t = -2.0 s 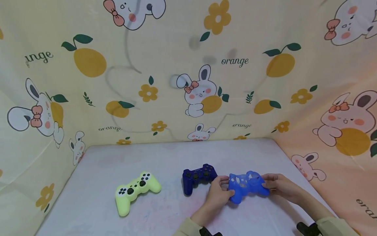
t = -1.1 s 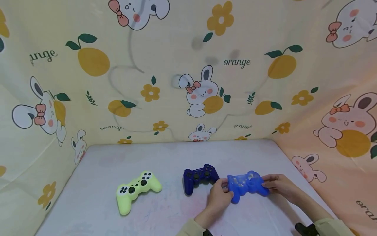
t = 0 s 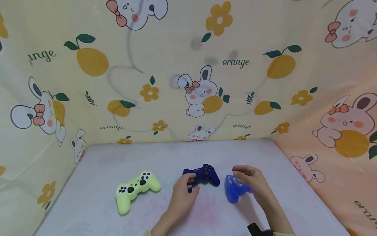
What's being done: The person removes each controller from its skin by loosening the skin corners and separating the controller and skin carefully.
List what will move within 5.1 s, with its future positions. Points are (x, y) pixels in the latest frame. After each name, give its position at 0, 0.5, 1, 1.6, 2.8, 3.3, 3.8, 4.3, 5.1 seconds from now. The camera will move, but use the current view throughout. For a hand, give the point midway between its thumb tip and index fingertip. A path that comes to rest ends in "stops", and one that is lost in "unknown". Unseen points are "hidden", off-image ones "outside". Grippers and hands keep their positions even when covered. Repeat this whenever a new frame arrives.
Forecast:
dark blue game controller: (200, 176) (200, 176) (200, 176) (200, 176) (201, 179) (200, 183) stops
left hand: (201, 181) (190, 180) (188, 179) (189, 178) (188, 178) (188, 183) stops
right hand: (237, 170) (225, 168) (218, 168) (217, 170) (219, 176) (218, 181) stops

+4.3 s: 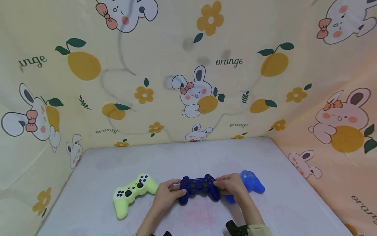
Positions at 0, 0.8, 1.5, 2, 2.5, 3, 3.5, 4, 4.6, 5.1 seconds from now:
left hand: (187, 186) (187, 186) (186, 186) (164, 187) (131, 187) (120, 189) (119, 195) (121, 197) (123, 194) (124, 194)
right hand: (218, 182) (218, 181) (218, 179) (196, 181) (171, 181) (161, 177) (157, 181) (158, 185) (159, 185) (161, 186)

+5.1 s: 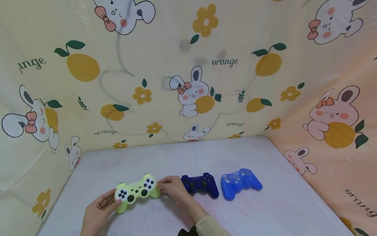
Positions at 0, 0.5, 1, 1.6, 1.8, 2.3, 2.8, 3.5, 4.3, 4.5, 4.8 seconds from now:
white controller with green skin: (137, 191) (137, 196) (136, 199) (137, 199) (136, 199) (136, 198) (137, 198) stops
left hand: (124, 194) (125, 198) (125, 202) (126, 204) (126, 204) (126, 204) (127, 203) (133, 188) (147, 194) stops
right hand: (160, 185) (158, 188) (157, 190) (157, 190) (157, 190) (157, 189) (158, 190) (158, 189) (157, 188) (150, 185) (147, 194)

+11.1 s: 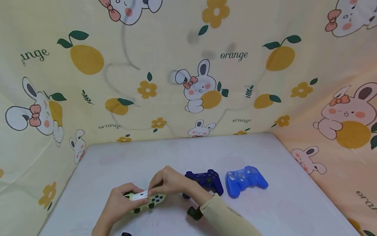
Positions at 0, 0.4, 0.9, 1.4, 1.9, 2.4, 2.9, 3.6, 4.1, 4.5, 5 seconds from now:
left hand: (149, 196) (149, 195) (149, 196) (149, 197) (149, 198) (149, 198) (150, 197) (150, 198) (150, 197) (148, 195) (140, 196)
right hand: (152, 193) (154, 188) (164, 187) (161, 182) (168, 186) (170, 194) (174, 193) (171, 186) (156, 189) stops

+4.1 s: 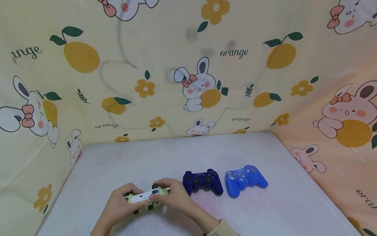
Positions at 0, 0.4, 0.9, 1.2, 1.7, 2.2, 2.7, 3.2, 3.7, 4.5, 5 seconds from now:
left hand: (149, 198) (147, 197) (138, 198) (140, 200) (140, 201) (139, 199) (138, 198) (138, 200) (139, 199) (136, 197) (138, 196)

